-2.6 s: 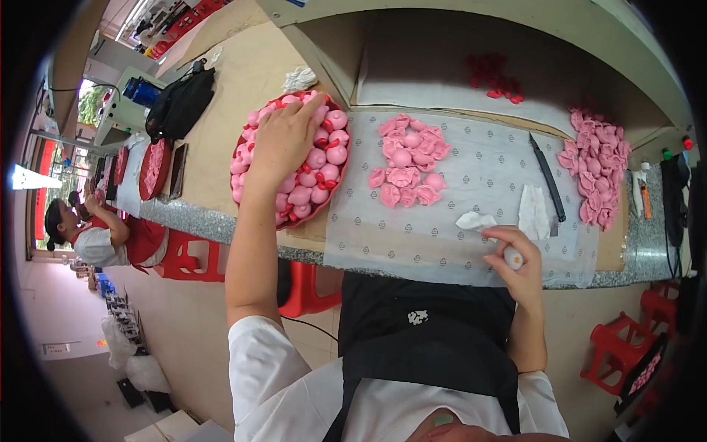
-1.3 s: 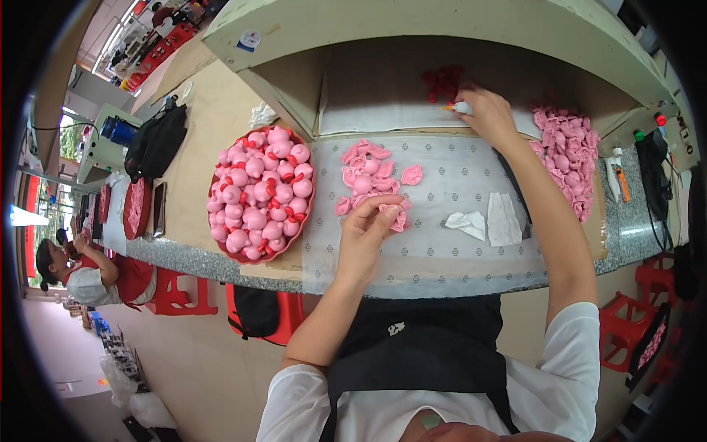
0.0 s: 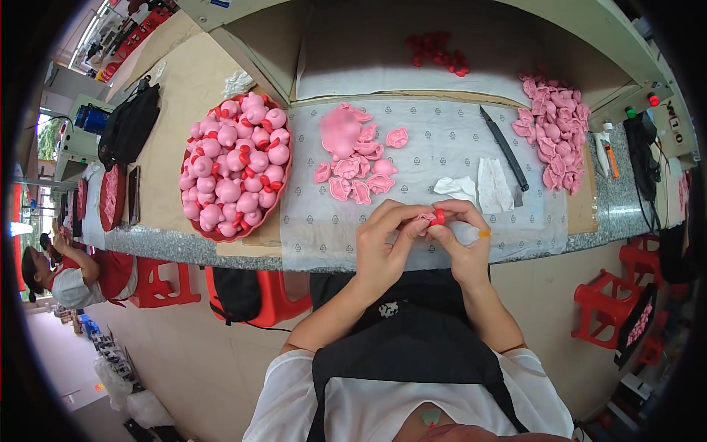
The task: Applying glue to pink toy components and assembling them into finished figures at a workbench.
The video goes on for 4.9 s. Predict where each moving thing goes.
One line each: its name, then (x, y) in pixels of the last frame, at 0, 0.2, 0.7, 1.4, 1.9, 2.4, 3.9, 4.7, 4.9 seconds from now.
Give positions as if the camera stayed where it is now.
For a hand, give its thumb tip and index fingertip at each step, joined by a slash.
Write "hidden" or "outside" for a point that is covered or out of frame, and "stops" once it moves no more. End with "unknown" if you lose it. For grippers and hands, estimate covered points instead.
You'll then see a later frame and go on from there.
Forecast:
glue bottle with orange nozzle: (464, 233) (464, 233) (476, 232) (494, 239) (502, 274) (482, 281) (479, 288) (476, 289) (473, 293)
pink toy shell half: (425, 220) (429, 223) (436, 229) (418, 224) (435, 241) stops
red toy feet piece: (439, 217) (442, 223) (447, 231) (420, 240) (430, 256) stops
left hand: (422, 221)/(425, 208) (425, 222)/(431, 211) (429, 252)/(436, 216) (393, 232)/(423, 205) (412, 246)/(445, 223) (410, 244)/(443, 223) (414, 245)/(447, 226) (415, 244)/(448, 227) unknown
right hand: (432, 227)/(438, 205) (432, 231)/(435, 214) (443, 237)/(444, 221) (490, 254)/(491, 220) (478, 296)/(517, 258) (450, 300)/(491, 268) (443, 312)/(489, 279) (443, 307)/(481, 278) (441, 311)/(480, 284)

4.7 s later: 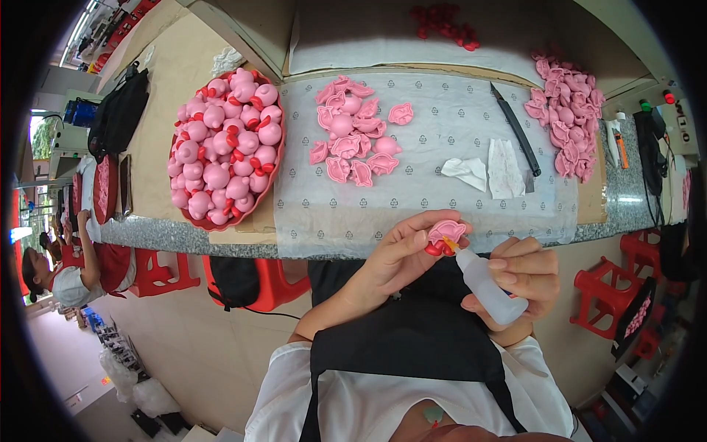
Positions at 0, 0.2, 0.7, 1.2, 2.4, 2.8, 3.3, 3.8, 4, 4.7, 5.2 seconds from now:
glue bottle with orange nozzle: (489, 287) (486, 291) (491, 287) (493, 287) hidden (505, 283) (511, 281) (513, 277) (514, 278) (503, 281) (504, 281)

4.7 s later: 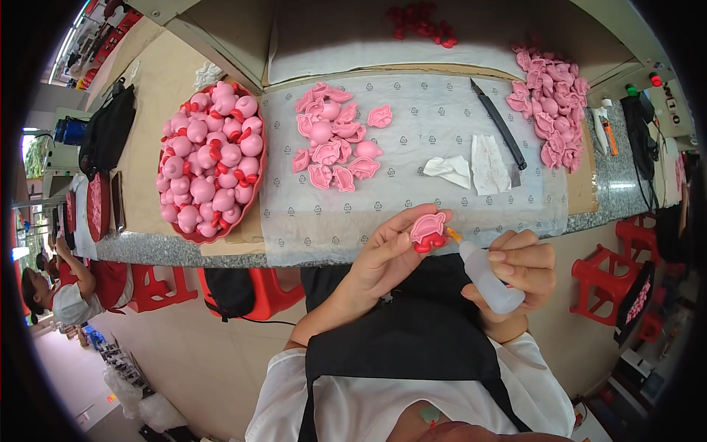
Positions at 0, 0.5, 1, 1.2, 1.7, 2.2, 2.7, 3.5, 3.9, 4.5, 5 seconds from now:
glue bottle with orange nozzle: (489, 278) (490, 279) (487, 282) (490, 280) (495, 275) (500, 288) (483, 284) (478, 282) (476, 281) (517, 257) (532, 119)
pink toy shell half: (428, 227) (429, 226) (427, 223) (425, 224) (423, 222) (425, 222) hidden hidden (430, 226) (407, 217) (380, 210)
red toy feet piece: (430, 242) (432, 241) (431, 239) (430, 239) (427, 239) (427, 238) hidden hidden (428, 244) (408, 233) (386, 225)
right hand: (449, 292)/(501, 270) (448, 293)/(497, 270) (446, 297)/(497, 272) (449, 297)/(500, 269) (458, 296)/(507, 264) (466, 314)/(517, 278) (449, 310)/(498, 274) unknown

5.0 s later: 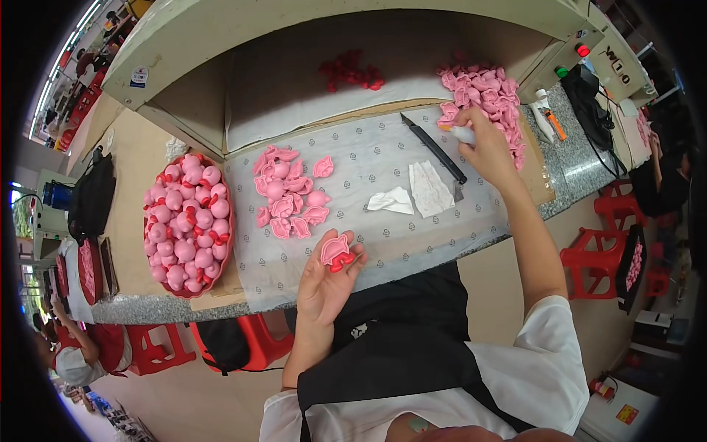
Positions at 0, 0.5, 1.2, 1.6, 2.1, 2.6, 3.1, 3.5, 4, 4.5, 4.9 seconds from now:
glue bottle with orange nozzle: (464, 135) (417, 140) (421, 217) (419, 243) (413, 241) (414, 248) (409, 258) (417, 259) (420, 292) (413, 278) (424, 269)
pink toy shell half: (335, 249) (340, 248) (367, 237) (371, 249) (378, 256) (385, 269) (386, 284) (384, 264) (386, 283) (372, 273) (374, 276)
red toy feet piece: (342, 261) (347, 262) (370, 250) (373, 265) (380, 271) (389, 283) (398, 294) (369, 271) (371, 284) hidden hidden
pink toy shell half: hidden (395, 157) (389, 226) (382, 249) (387, 253) (389, 264) (391, 281) (385, 259) (388, 278) (374, 270) (374, 272)
left hand: (314, 265)/(331, 231) (320, 262)/(339, 230) (346, 246)/(371, 221) (357, 254)/(380, 228) (371, 262)/(380, 228) (378, 285)/(378, 243) (388, 309)/(397, 271) (374, 296)/(361, 248) (382, 291)/(374, 278) (361, 276)/(361, 265) (357, 282)/(356, 272)
right hand: (465, 143)/(465, 123) (404, 161)/(401, 150) (395, 241)/(386, 211) (392, 269)/(380, 238) (392, 272)/(381, 240) (399, 279)/(384, 257) (403, 281)/(381, 275) (385, 279)/(389, 248) (382, 296)/(392, 267) (373, 291)/(383, 261) (386, 282)/(393, 268)

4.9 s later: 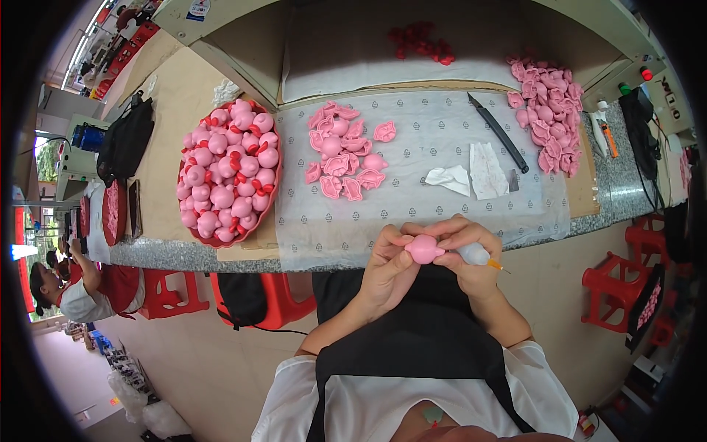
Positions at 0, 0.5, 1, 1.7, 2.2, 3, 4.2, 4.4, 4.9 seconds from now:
glue bottle with orange nozzle: (476, 254) (480, 253) (465, 199) (441, 230) (499, 212) (472, 219) (434, 263) (472, 232) (454, 235)
pink toy shell half: (423, 252) (428, 254) (385, 227) (395, 234) (402, 239) (410, 228) (410, 235) (403, 221) (414, 238)
red toy feet piece: hidden hidden (395, 238) (410, 253) (405, 247) (397, 237) (405, 239) (398, 231) (406, 241)
pink toy shell half: (424, 248) (429, 249) (388, 224) (397, 230) (403, 234) (411, 225) (408, 220) (407, 219) (417, 235)
crumpled white tissue: (449, 178) (449, 178) (447, 186) (401, 233) (463, 209) (430, 213) (411, 227) (444, 208) (426, 194)
left hand: (405, 255)/(406, 244) (419, 264)/(420, 235) (371, 229)/(398, 216) (390, 243)/(410, 218) (420, 249)/(404, 220) (423, 236)/(410, 209) (414, 237)/(412, 208) (414, 230)/(406, 203) (418, 244)/(415, 220)
right hand: (434, 260)/(445, 247) (440, 260)/(447, 248) (468, 196)/(453, 183) (408, 244)/(405, 224) (466, 209)/(478, 197) (437, 214)/(444, 204) (425, 240)/(423, 230) (448, 221)/(451, 205) (419, 248)/(417, 232)

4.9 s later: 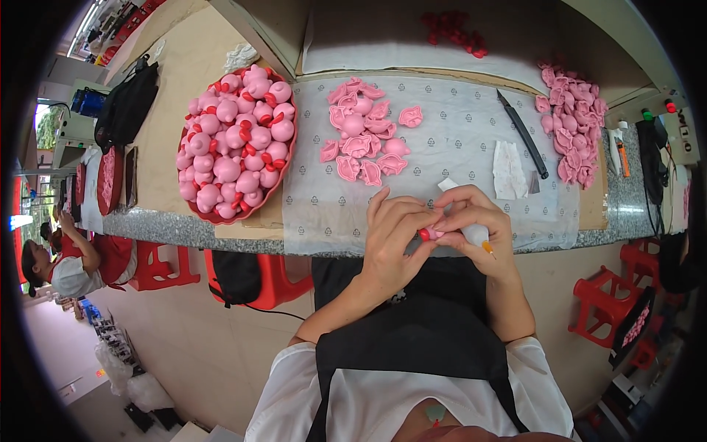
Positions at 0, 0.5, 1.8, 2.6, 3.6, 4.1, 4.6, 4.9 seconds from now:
glue bottle with orange nozzle: (476, 234) (505, 228) (479, 227) (498, 230) (483, 233) (478, 237) (479, 244) (504, 220)
pink toy shell half: (433, 232) (429, 231) (435, 225) (434, 226) (434, 233) (430, 235) (432, 235) (284, 127)
red toy feet piece: (424, 234) (412, 222) (432, 242) hidden hidden hidden hidden hidden
pink toy shell half: (436, 230) (431, 228) (440, 224) (436, 222) (435, 229) (432, 232) (434, 232) (286, 122)
left hand: (434, 238)/(436, 214) (439, 254)/(434, 210) (412, 209)/(448, 212) (438, 240)/(443, 205) (426, 245)/(421, 230) (439, 245)/(433, 216) (437, 250)/(432, 217) (302, 136)/(284, 109)
right hand: (437, 243)/(439, 227) (460, 242)/(469, 211) (444, 246)/(442, 209) (459, 239)/(465, 211) (453, 238)/(454, 228) (441, 237)/(445, 225) (441, 242)/(441, 223) (472, 214)/(476, 186)

